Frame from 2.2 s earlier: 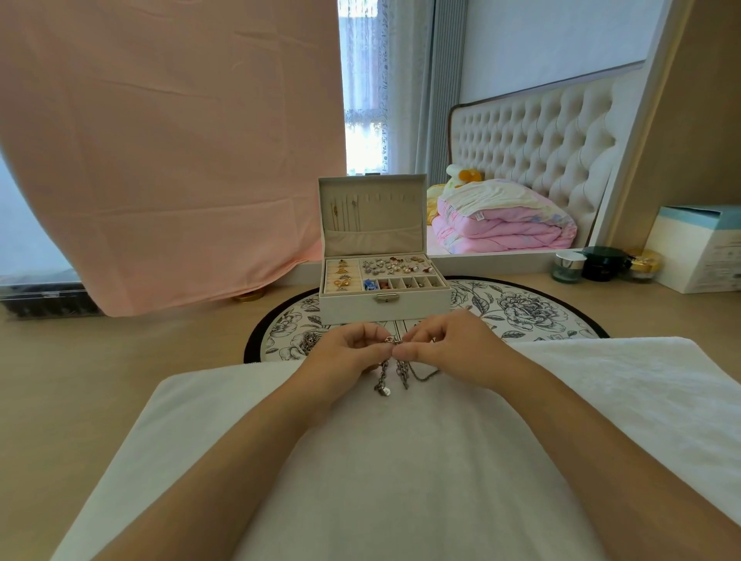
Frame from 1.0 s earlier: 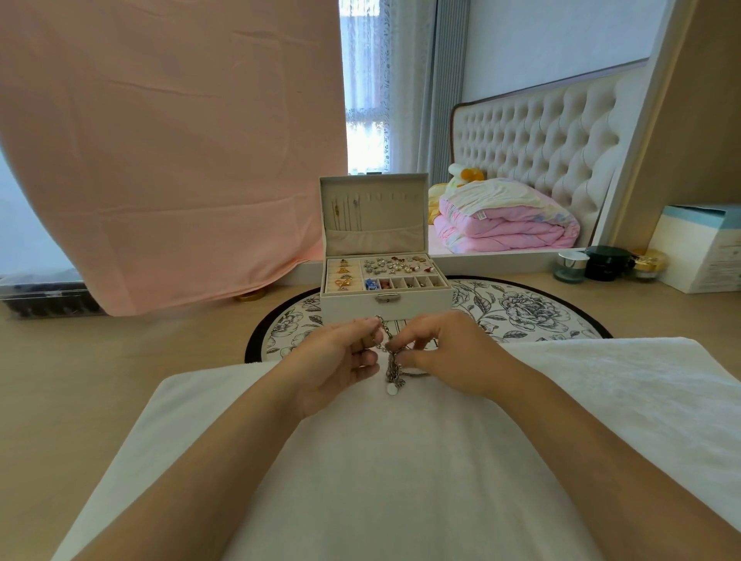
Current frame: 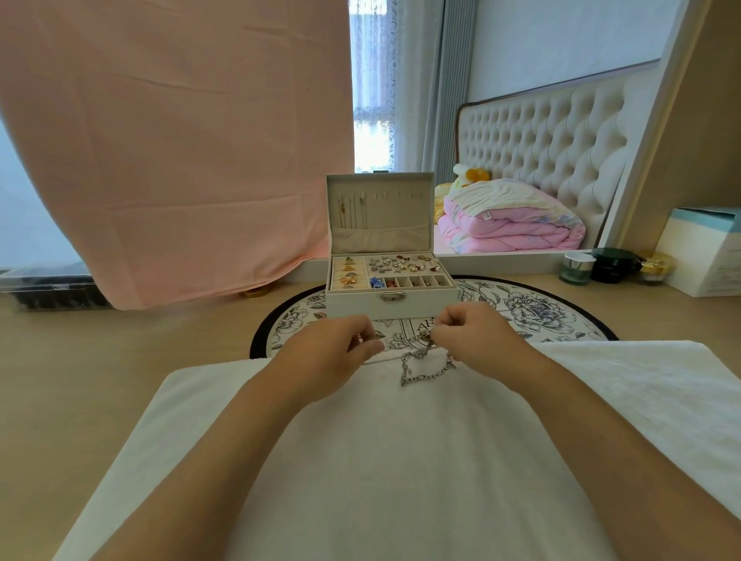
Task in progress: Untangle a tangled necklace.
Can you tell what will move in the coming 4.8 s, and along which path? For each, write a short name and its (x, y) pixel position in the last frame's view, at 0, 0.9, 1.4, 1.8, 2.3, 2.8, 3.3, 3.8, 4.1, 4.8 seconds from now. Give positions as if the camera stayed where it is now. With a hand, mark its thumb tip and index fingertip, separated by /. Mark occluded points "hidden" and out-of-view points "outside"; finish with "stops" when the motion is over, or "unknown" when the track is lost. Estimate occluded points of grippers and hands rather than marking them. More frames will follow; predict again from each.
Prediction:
tangled silver chain necklace: (417, 359) (393, 364) (398, 359) (397, 365) (396, 362) (389, 361) (390, 363) (394, 366) (395, 364) (402, 354)
left hand: (383, 339)/(374, 345) (374, 351)/(382, 356) (388, 348)/(389, 346) (384, 342)/(397, 343) (385, 351)/(382, 355) (388, 338)/(392, 343) (385, 334)/(396, 344) (401, 345)/(393, 341) (400, 355)/(388, 352) (413, 362)/(399, 356)
right hand: (436, 333)/(435, 342) (406, 342)/(403, 341) (409, 334)/(405, 334) (412, 341)/(400, 348) (400, 340)/(403, 349) (398, 367)/(408, 376) (392, 338)/(399, 340) (405, 336)/(399, 332) (414, 319)/(409, 318) (428, 305)/(415, 277)

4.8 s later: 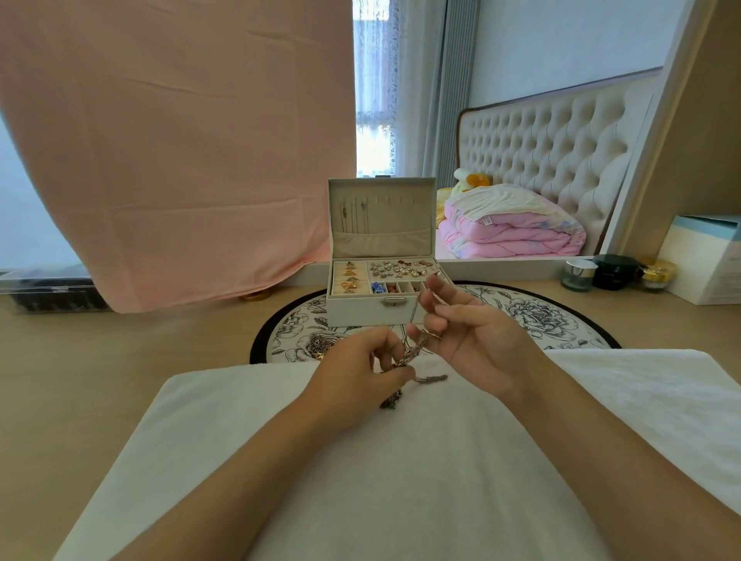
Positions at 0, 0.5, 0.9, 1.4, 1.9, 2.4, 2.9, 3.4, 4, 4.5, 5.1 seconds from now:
tangled silver chain necklace: (404, 361) (370, 365) (367, 374) (370, 370) (379, 356) (400, 357) (407, 367) (414, 371) (394, 361) (397, 385) (400, 358)
left hand: (415, 370)/(401, 364) (385, 339)/(379, 343) (374, 352)/(378, 351) (381, 349)/(386, 346) (412, 362)/(406, 343) (390, 348)/(397, 341) (340, 311)/(320, 333) (371, 371)/(357, 379) (366, 327)/(371, 334) (389, 376)/(366, 382) (393, 326)/(393, 342)
right hand: (430, 312)/(418, 283) (446, 308)/(448, 300) (468, 337)/(457, 343) (392, 357)/(396, 368) (399, 341)/(399, 351) (452, 310)/(456, 316) (454, 319)/(458, 325) (451, 358)/(442, 359) (455, 349)/(462, 355) (420, 365)/(406, 354) (432, 314)/(429, 327)

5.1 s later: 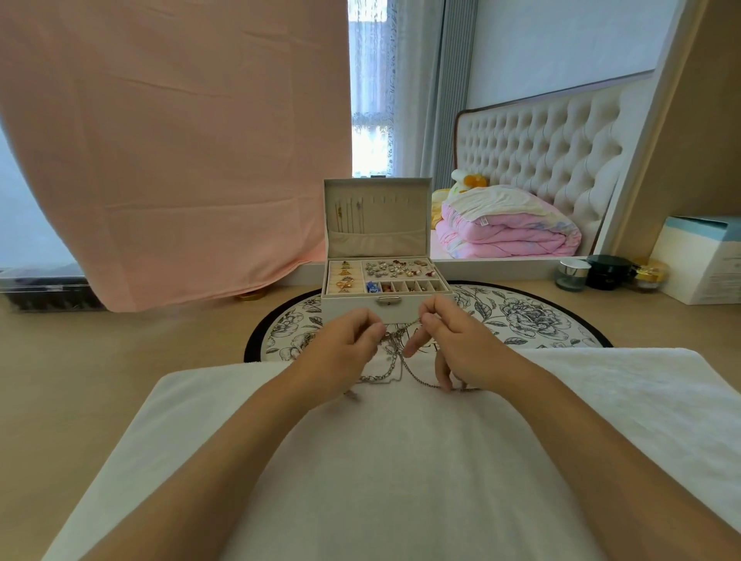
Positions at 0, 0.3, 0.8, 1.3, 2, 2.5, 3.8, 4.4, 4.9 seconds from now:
tangled silver chain necklace: (393, 356) (394, 362) (410, 370) (395, 366) (396, 391) (383, 367) (388, 361) (392, 367) (395, 367)
left hand: (386, 324)/(386, 340) (372, 349)/(353, 365) (406, 370)/(392, 361) (348, 336)/(351, 346) (393, 396)/(397, 389) (382, 339)/(389, 360) (388, 326)/(396, 349) (388, 338)/(403, 338) (379, 338)/(393, 338)
right hand: (425, 313)/(421, 325) (443, 327)/(440, 341) (416, 371)/(422, 367) (448, 344)/(454, 353) (403, 376)/(402, 380) (399, 362)/(401, 355) (408, 331)/(414, 338) (398, 335)/(396, 331) (404, 340)/(412, 361)

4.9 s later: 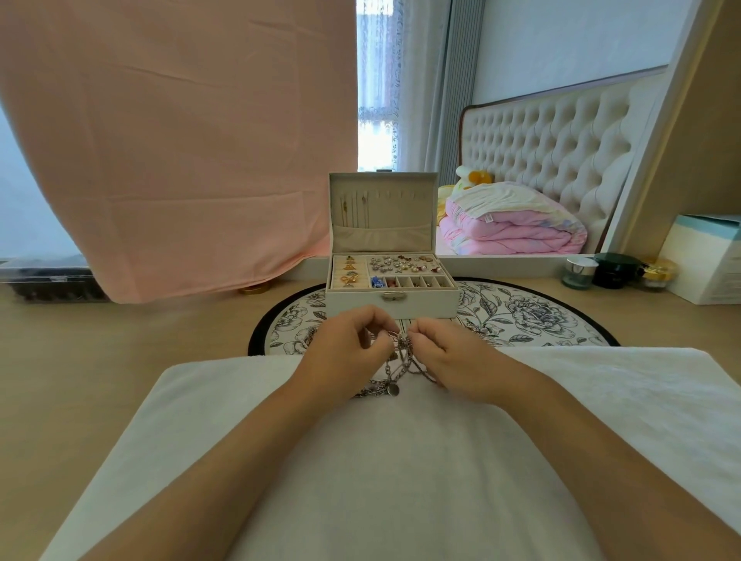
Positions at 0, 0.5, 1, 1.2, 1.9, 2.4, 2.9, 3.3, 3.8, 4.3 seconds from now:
tangled silver chain necklace: (401, 363) (399, 359) (393, 372) (395, 381) (395, 366) (381, 357) (389, 357) (378, 359) stops
left hand: (384, 334)/(399, 333) (397, 325)/(409, 321) (392, 333)/(394, 349) (401, 340)/(405, 348) (393, 320)/(396, 327) (369, 302)/(381, 307) (379, 301)/(393, 308) (375, 301)/(392, 302) (360, 290)/(380, 316) (368, 305)/(375, 344)
right hand: (410, 335)/(418, 357) (406, 324)/(405, 339) (394, 336)/(396, 353) (404, 350)/(412, 357) (400, 355)/(408, 354) (407, 351)/(394, 340) (398, 345)/(385, 334) (395, 358)/(385, 338) (408, 343)/(403, 354) (435, 315)/(426, 320)

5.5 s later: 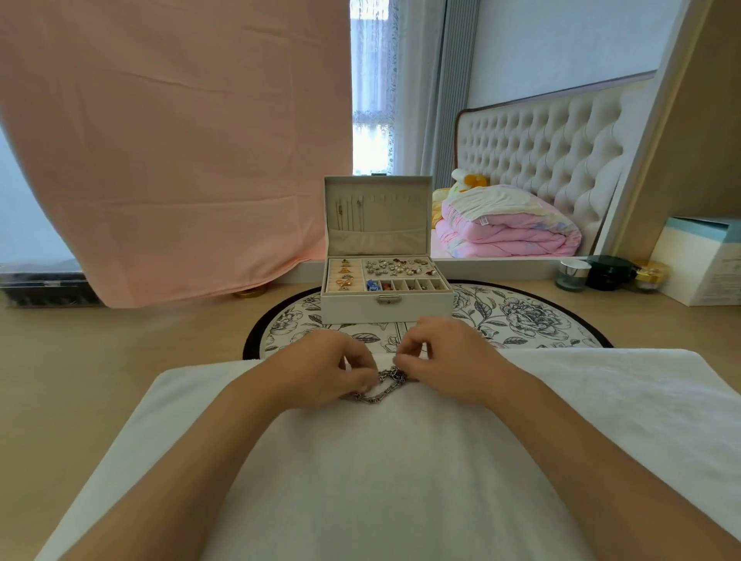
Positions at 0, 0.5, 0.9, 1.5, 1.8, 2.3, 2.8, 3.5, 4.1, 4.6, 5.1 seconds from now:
tangled silver chain necklace: (388, 381) (372, 386) (396, 358) (408, 354) (391, 340) (371, 348) (383, 365) (388, 361) (390, 396) (386, 353) (389, 356)
left hand: (377, 373)/(379, 375) (365, 353)/(367, 358) (362, 343)/(367, 351) (409, 366)/(407, 365) (357, 332)/(368, 342) (332, 323)/(342, 331) (384, 370)/(378, 362) (356, 343)/(325, 367) (387, 384)/(393, 383) (372, 335)/(370, 347) (386, 351)/(390, 347)
right hand: (393, 358)/(400, 361) (379, 362)/(382, 366) (414, 311)/(407, 322) (396, 317)/(381, 298) (435, 305)/(431, 296) (436, 324)/(453, 328) (404, 362)/(399, 357) (429, 337)/(468, 349) (402, 377)/(401, 377) (416, 323)/(411, 333) (407, 333)/(404, 338)

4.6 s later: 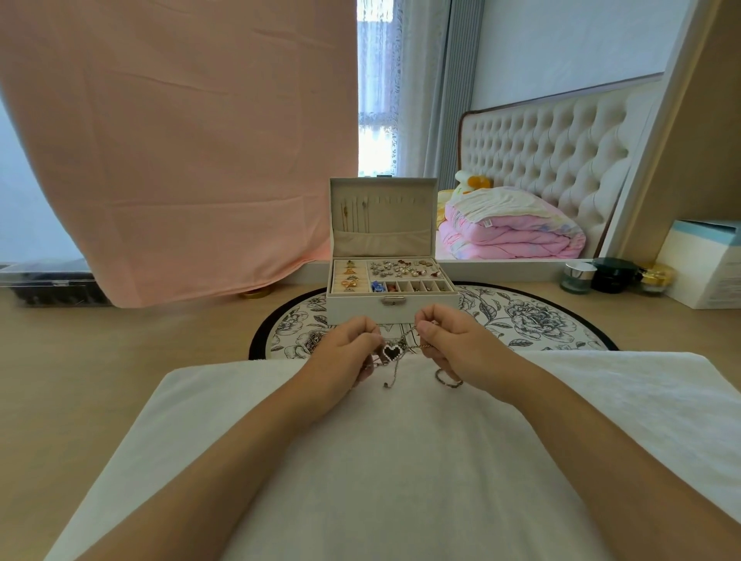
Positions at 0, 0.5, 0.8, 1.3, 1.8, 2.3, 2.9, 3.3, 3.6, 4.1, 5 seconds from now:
tangled silver chain necklace: (393, 354) (395, 357) (395, 357) (405, 368) (400, 376) (395, 372) (398, 374) (403, 369) (401, 366) (402, 366) (415, 362)
left hand: (379, 337)/(376, 348) (392, 353)/(396, 348) (399, 348)/(396, 341) (401, 360)/(399, 355) (373, 332)/(383, 340) (396, 348)/(395, 348) (400, 340)/(399, 339) (402, 345)/(403, 357) (399, 338)/(404, 343) (401, 352)/(397, 351) (405, 338)/(412, 352)
right hand: (422, 325)/(417, 335) (413, 335)/(411, 339) (396, 345)/(404, 342) (408, 358)/(404, 352) (405, 354)/(400, 359) (399, 346)/(395, 341) (403, 346)/(401, 349) (411, 341)/(411, 347) (413, 347)/(411, 346) (405, 339)/(409, 350) (410, 319)/(415, 338)

